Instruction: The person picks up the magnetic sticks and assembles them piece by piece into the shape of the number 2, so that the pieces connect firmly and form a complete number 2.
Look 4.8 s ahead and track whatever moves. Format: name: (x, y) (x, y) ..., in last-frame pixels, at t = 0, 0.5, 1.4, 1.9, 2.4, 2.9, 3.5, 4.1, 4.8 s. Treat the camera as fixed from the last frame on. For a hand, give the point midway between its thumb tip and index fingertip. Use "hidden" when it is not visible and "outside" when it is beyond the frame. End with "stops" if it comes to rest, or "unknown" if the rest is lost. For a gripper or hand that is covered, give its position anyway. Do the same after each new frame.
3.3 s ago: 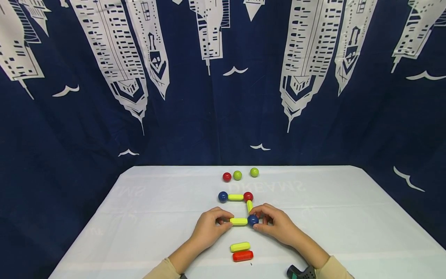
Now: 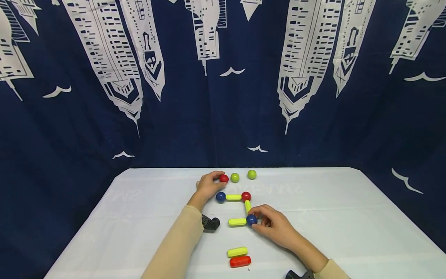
red magnetic ball: (224, 179) (223, 179) (212, 183) (216, 208) (220, 222) stops
left hand: (230, 178) (228, 179) (218, 182) (222, 207) (228, 221) (228, 222) (228, 222) (228, 222) (223, 219)

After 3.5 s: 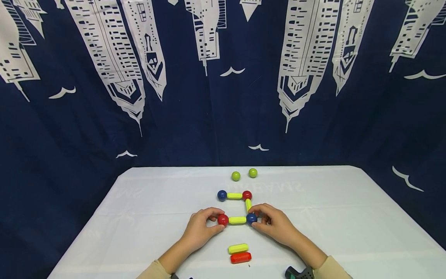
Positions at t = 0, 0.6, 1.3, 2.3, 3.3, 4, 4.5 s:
yellow magnetic stick: (238, 249) (238, 249) (238, 249) (238, 248) (221, 236) (214, 228) (215, 228)
left hand: (229, 220) (229, 219) (224, 217) (239, 248) (221, 240) (215, 234) (217, 233)

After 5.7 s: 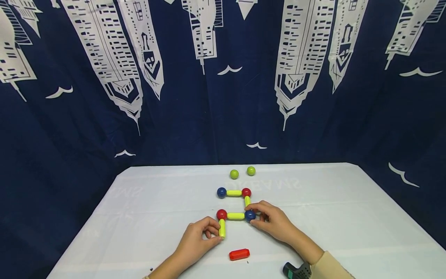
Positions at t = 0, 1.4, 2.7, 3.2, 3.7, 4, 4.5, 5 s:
left hand: (226, 235) (225, 211) (229, 212) stops
right hand: (252, 216) (253, 213) (263, 176) (260, 168) (255, 170) (255, 172) (256, 173) (252, 174)

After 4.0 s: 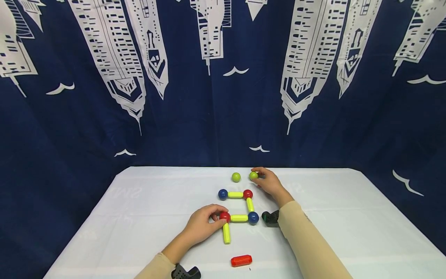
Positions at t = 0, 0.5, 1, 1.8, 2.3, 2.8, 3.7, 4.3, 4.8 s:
green magnetic ball: (254, 177) (253, 178) (251, 179) (237, 231) (236, 246) (232, 248) (229, 248) stops
right hand: (257, 176) (258, 177) (255, 178) (240, 230) (238, 245) (234, 249) (231, 248) (230, 249) (234, 246)

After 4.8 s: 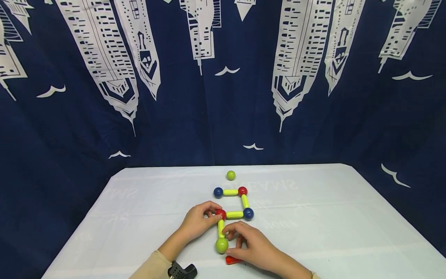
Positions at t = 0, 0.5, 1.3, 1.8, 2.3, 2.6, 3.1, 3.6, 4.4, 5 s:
red magnetic stick: (234, 260) (235, 258) (238, 251) (240, 241) (238, 243) stops
right hand: (229, 242) (242, 251) (246, 249) (247, 241) (245, 243) (245, 241) (246, 242) (247, 233) (249, 179) (238, 172)

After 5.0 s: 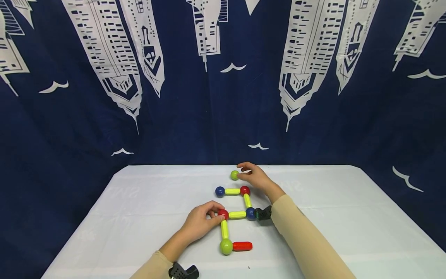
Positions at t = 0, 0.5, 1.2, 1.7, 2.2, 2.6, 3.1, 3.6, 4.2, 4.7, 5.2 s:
green magnetic ball: (235, 175) (234, 176) (238, 177) (240, 173) (244, 177) (250, 207) (254, 239) (256, 243) stops
left hand: (229, 214) (228, 212) (226, 212) (226, 212) (226, 212) (226, 212) (226, 212) (226, 212) (224, 212) (229, 246) (230, 246)
right hand: (242, 172) (242, 173) (241, 176) (244, 172) (247, 177) (253, 205) (256, 237) (258, 243) stops

